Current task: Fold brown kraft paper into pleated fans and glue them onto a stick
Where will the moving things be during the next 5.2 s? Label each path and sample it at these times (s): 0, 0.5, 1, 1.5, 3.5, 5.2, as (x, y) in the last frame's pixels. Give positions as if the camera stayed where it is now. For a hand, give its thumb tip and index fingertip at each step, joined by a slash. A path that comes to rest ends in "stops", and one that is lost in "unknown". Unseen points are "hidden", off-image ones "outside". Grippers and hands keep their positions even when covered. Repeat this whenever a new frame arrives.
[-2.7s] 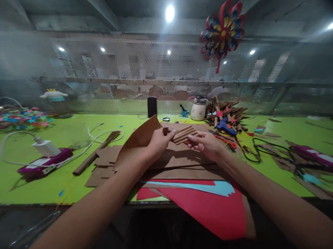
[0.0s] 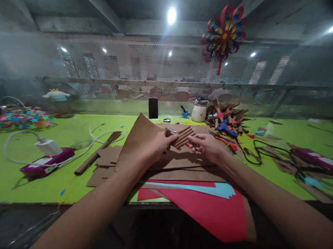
pleated brown kraft paper: (183, 137) (183, 137) (183, 138) (183, 138) (183, 136) (177, 130)
small folded brown paper strip: (167, 133) (167, 133) (167, 132) (165, 132) (165, 132) (160, 129)
left hand: (180, 135)/(178, 140) (179, 135)/(175, 140) (180, 135)/(174, 140) (177, 134)/(174, 140) (178, 135)/(179, 138) (172, 133)/(171, 132)

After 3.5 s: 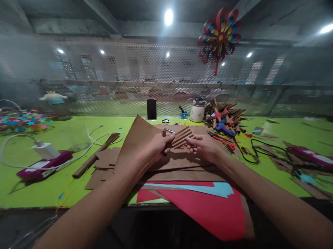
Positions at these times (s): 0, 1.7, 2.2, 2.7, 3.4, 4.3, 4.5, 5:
pleated brown kraft paper: (182, 137) (175, 131) (172, 130) (167, 129) (166, 125) (168, 123) stops
red and yellow scissors: (170, 131) (170, 131) (185, 139) (191, 138) (178, 147) (174, 148) stops
left hand: (176, 136)/(177, 139) (170, 134)/(169, 133) (166, 133)/(166, 135) (162, 130)/(166, 131) (161, 124)/(164, 124) (162, 127)/(166, 126) (162, 127)/(165, 126) (161, 127)/(163, 128)

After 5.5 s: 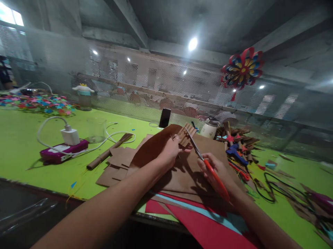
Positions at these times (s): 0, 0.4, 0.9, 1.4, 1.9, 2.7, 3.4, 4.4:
pleated brown kraft paper: (186, 135) (186, 134) (187, 136) (188, 136) (191, 138) (190, 137) (193, 137) (193, 138)
left hand: (181, 137)/(185, 138) (180, 138)/(180, 139) (182, 138)/(186, 140) (184, 139)/(186, 141) (186, 141)/(186, 144) (187, 140)/(185, 143) (191, 142)/(186, 145) (189, 142)/(186, 145)

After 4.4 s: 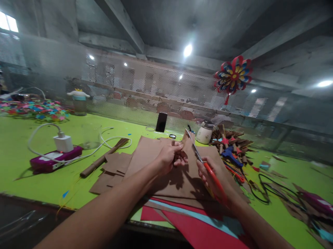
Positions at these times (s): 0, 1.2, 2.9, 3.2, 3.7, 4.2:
pleated brown kraft paper: (188, 142) (187, 144) (190, 150) (190, 151) (188, 162) (195, 161)
red and yellow scissors: (203, 163) (205, 165) (207, 158) (211, 162) (233, 166) (233, 166)
small folded brown paper strip: (173, 143) (173, 143) (178, 148) (178, 148) (178, 153) (180, 150)
left hand: (184, 147)/(182, 150) (183, 147)/(181, 150) (189, 150)/(186, 154) (188, 152)/(185, 157) (185, 161)/(181, 163) (192, 160)/(186, 159)
right hand: (197, 162)/(197, 165) (198, 163)/(199, 167) (205, 161)/(207, 156) (214, 158)/(215, 153) (207, 166)/(202, 164) (262, 190)/(253, 189)

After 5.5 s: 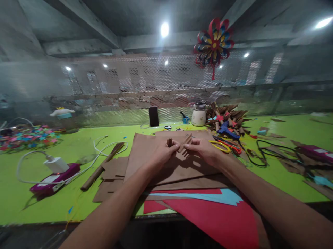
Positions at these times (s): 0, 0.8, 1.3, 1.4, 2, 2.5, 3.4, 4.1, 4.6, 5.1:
small folded brown paper strip: (170, 142) (170, 143) (172, 144) (173, 144) (174, 146) (171, 143) (176, 147) stops
left hand: (182, 145)/(178, 150) (183, 147)/(180, 149) (183, 146)/(181, 151) (184, 148)/(182, 153) (185, 150)/(184, 155) (185, 147)/(180, 151) (190, 151)/(191, 155) (187, 150)/(187, 157) (186, 153)/(188, 156) (186, 152)/(183, 155)
right hand: (185, 147)/(183, 147) (184, 147)/(179, 147) (183, 144)/(189, 150) (183, 144)/(189, 150) (185, 146)/(187, 147) (185, 145)/(186, 147) (183, 143)/(188, 148) (183, 148)/(187, 152) (185, 148)/(183, 146) (194, 133)/(194, 136)

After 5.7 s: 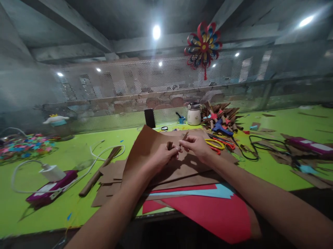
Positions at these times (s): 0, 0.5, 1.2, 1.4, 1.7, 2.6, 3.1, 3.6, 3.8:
pleated brown kraft paper: (183, 140) (183, 141) (179, 148) (177, 149) (177, 150) (181, 139) (181, 142) stops
left hand: (182, 148)/(181, 153) (180, 149)/(179, 156) (179, 150)/(176, 155) (179, 150)/(176, 154) (178, 150)/(176, 154) (175, 148)/(173, 154) (182, 148)/(180, 154) (180, 147)/(180, 153) (183, 150)/(181, 155)
right hand: (179, 142)/(183, 147) (179, 142)/(182, 146) (178, 149)/(179, 153) (178, 149)/(178, 152) (177, 150)/(175, 153) (180, 139)/(179, 142) (179, 142)/(178, 146) (186, 134)/(181, 146) (178, 145)/(179, 150)

